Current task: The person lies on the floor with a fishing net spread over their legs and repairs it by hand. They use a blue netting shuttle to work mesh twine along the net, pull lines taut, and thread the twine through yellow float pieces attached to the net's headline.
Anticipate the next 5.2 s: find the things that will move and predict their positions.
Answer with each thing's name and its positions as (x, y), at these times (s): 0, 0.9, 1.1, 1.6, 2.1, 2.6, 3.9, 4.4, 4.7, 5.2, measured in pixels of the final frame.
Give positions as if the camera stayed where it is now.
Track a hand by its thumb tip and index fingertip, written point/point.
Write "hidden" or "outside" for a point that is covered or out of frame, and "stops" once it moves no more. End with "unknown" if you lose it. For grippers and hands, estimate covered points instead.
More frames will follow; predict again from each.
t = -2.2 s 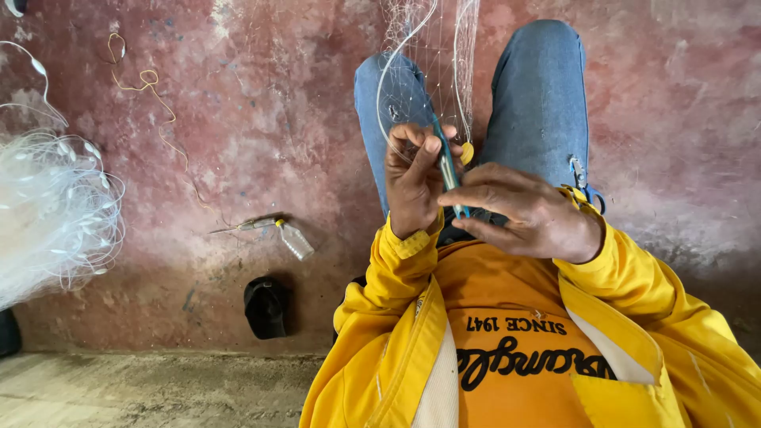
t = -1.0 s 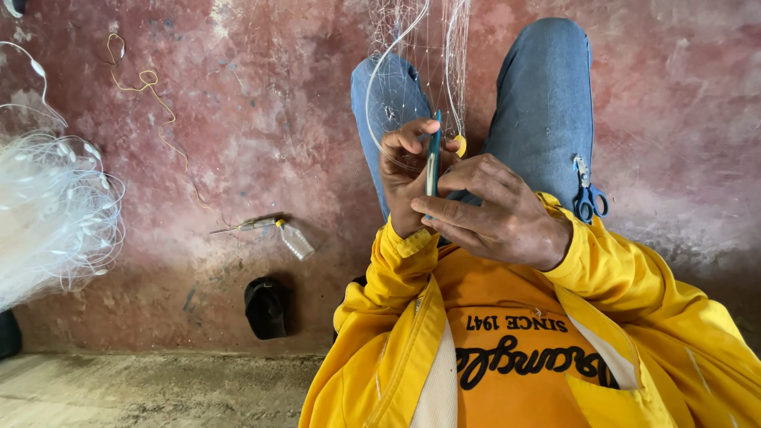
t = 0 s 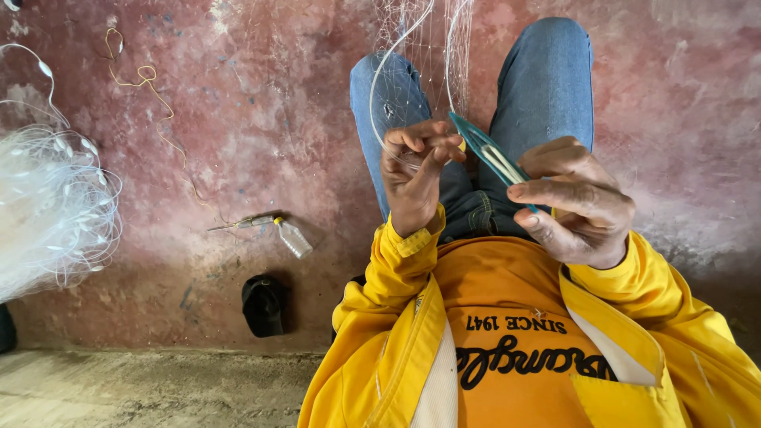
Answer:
blue netting shuttle: (493, 158) (441, 176) (439, 174) (435, 167) (426, 165) (436, 177) (438, 171) (441, 173) (446, 176) (463, 159)
clear fishing net with white headline and yellow float: (421, 71) (424, 75) (423, 76) (424, 77) (426, 77) (435, 82) (440, 81) (444, 81) (447, 81) (435, 78)
left hand: (442, 149)/(421, 151) (427, 152)/(419, 143) (416, 151)/(420, 143) (422, 152)/(420, 143) (420, 150)/(417, 143) (431, 161)/(428, 151) (437, 151)/(432, 142) (445, 154)/(437, 145) (449, 163)/(441, 151) (452, 165)/(441, 154)
right hand: (521, 215)/(517, 191) (456, 228)/(444, 218) (450, 224)/(435, 217) (439, 219)/(424, 215) (437, 228)/(424, 220) (467, 153)/(458, 129) (485, 142)/(481, 127) (492, 141)/(489, 129) (498, 138)/(496, 125) (500, 139)/(507, 105)

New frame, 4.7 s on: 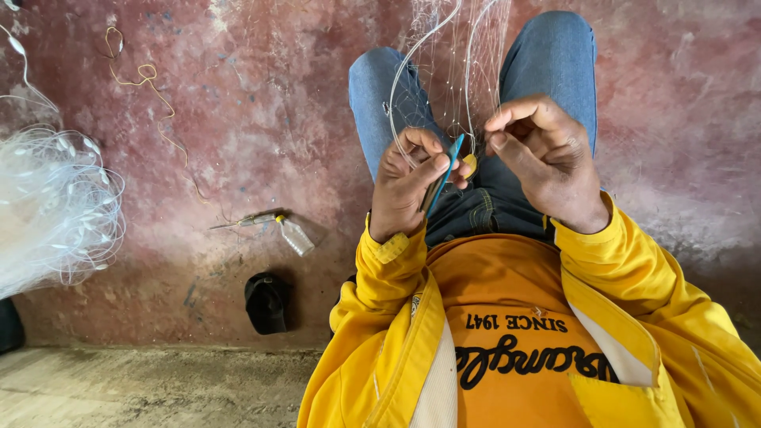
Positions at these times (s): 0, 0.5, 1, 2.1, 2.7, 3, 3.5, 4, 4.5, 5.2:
blue netting shuttle: (445, 175) (462, 157) (467, 147) (690, 119) (599, 136) (583, 139) (520, 147) (495, 125) (506, 123) (481, 67)
clear fishing net with white headline and yellow float: (445, 78) (433, 76) (430, 76) (369, 83) (363, 82) (372, 82) (394, 79) (405, 78) (423, 65) (394, 38)
left hand: (448, 161)/(440, 149) (451, 164)/(440, 152) (455, 162)/(441, 151) (361, 164)/(348, 159) (366, 156)/(353, 156) (376, 154)/(369, 151) (407, 154)/(398, 152) (422, 150)/(410, 152) (432, 139)/(436, 133) (380, 108)/(387, 115)
right hand: (497, 136)/(495, 123) (498, 137)/(505, 103) (476, 145)/(475, 137) (731, 112)/(709, 97) (605, 139)/(588, 127) (587, 145)/(569, 137) (495, 159)/(489, 130) (457, 127)/(457, 127) (478, 138)/(478, 138) (456, 83)/(456, 82)

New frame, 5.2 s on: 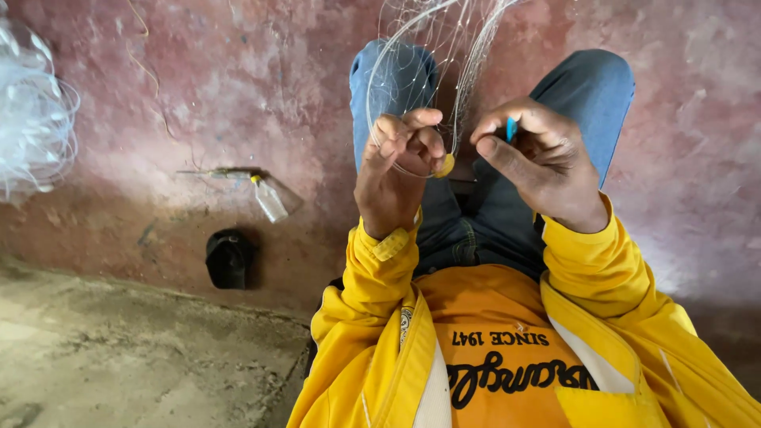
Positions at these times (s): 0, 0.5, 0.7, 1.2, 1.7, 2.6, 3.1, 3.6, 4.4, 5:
blue netting shuttle: (510, 130) (515, 140) (515, 157) (486, 171) (506, 168) (494, 196) (511, 195) (602, 336) (533, 227) (464, 181)
clear fishing net with white headline and yellow float: (426, 71) (401, 90) (395, 116) (375, 130) (383, 107) (390, 138) (400, 137) (394, 135) (375, 143) (379, 147)
left hand: (393, 141)/(399, 149) (374, 153)/(382, 156) (378, 170)/(385, 172) (363, 174)/(372, 178) (364, 147)/(373, 152) (379, 177)/(382, 182) (381, 173)/(391, 178) (379, 176)/(388, 180) (366, 185)/(370, 184) (376, 198)/(380, 193)
right hand: (480, 138)/(480, 136) (479, 152)/(486, 120) (475, 163)/(479, 132) (447, 171)/(447, 166) (467, 173)/(476, 135) (456, 210)/(464, 209) (481, 205)/(478, 186) (568, 360)/(551, 333) (520, 238)/(511, 207) (473, 183)/(471, 173)

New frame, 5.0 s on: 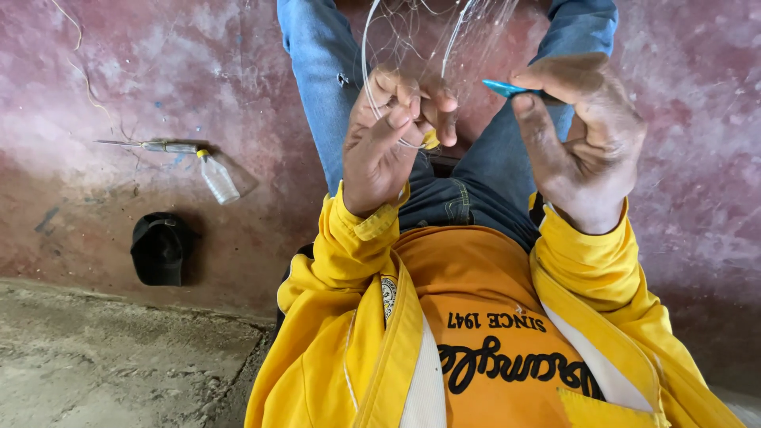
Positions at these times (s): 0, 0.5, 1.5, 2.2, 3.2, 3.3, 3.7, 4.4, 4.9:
blue netting shuttle: (514, 92) (507, 107) (542, 130) (679, 312) (656, 130) (654, 121) (750, 181) (676, 167) (596, 185)
clear fishing net with white headline and yellow float: (419, 45) (421, 47) (434, 46) (419, 41) (432, 42) (435, 44) (426, 41) stops
left hand: (406, 112)/(409, 110) (413, 115)/(418, 114) (426, 116)/(429, 113) (410, 109)/(412, 107) (412, 105)/(411, 106) (414, 104)/(411, 102) (407, 106)/(406, 106) stops
right hand: (525, 93)/(522, 82) (521, 100)/(522, 90) (540, 130)/(535, 119) (623, 312)/(642, 316) unknown

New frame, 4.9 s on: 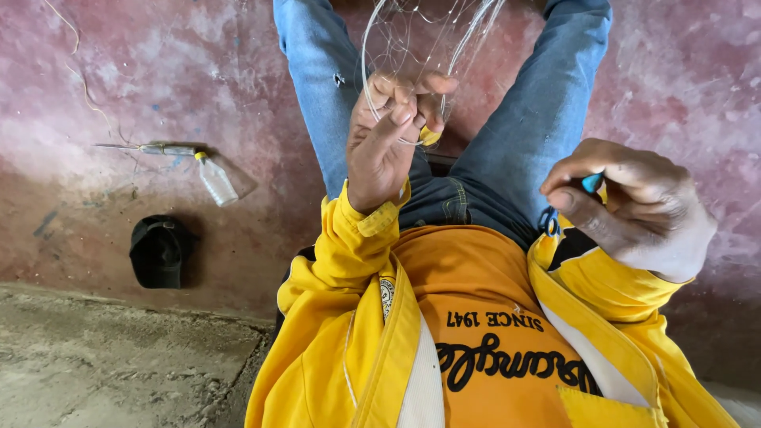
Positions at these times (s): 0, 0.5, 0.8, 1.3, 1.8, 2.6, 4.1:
blue netting shuttle: (592, 183) (597, 168) (594, 148) (646, 136) (556, 150) (641, 147) (506, 113)
clear fishing net with white headline and yellow float: (420, 45) (420, 48) (420, 50) (416, 47) (415, 51) (421, 52) (441, 62)
left hand: (408, 108)/(402, 108) (407, 111)/(404, 107) (407, 110)/(408, 109) (413, 108)/(416, 108) (411, 108)/(414, 107) (415, 111)/(419, 109) (443, 126)/(446, 127)
right hand: (555, 196)/(548, 189) (561, 174)/(556, 165) (558, 156)/(559, 141) (602, 135)/(616, 130) (528, 171)/(521, 149) (599, 151)/(602, 145) (518, 109)/(505, 75)

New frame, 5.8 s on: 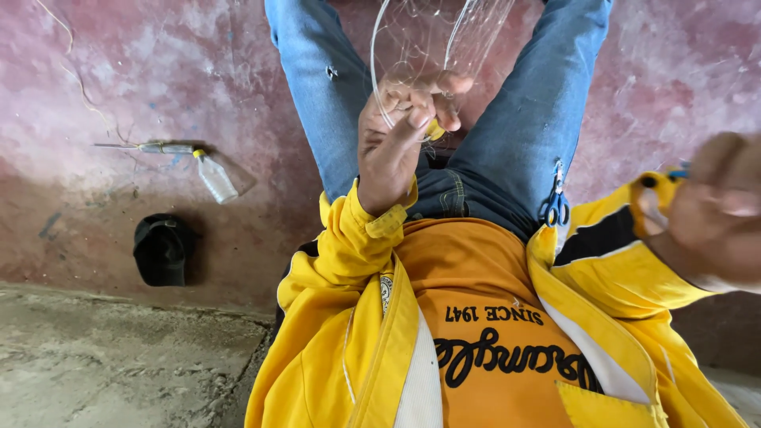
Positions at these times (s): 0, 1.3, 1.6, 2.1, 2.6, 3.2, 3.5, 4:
blue netting shuttle: (683, 174) (727, 178) (719, 175) (685, 213) (526, 204) (556, 257) (437, 264) (511, 117)
clear fishing net with white headline and yellow float: (428, 45) (426, 49) (422, 44) (409, 44) (383, 36) (424, 42) (441, 47) (463, 55)
left hand: (425, 108)/(425, 112) (451, 114)/(420, 116) (457, 103)/(405, 122) (437, 88)/(405, 110) (388, 84)/(367, 90) (417, 104)/(409, 106) (475, 136)/(423, 121) (402, 104)/(433, 143)
right hand: outside (704, 219)/(681, 198) (704, 235)/(660, 183) (652, 253)/(613, 216) (508, 230)/(499, 221) (530, 281)/(516, 264) (442, 288)/(411, 245) (507, 121)/(503, 106)

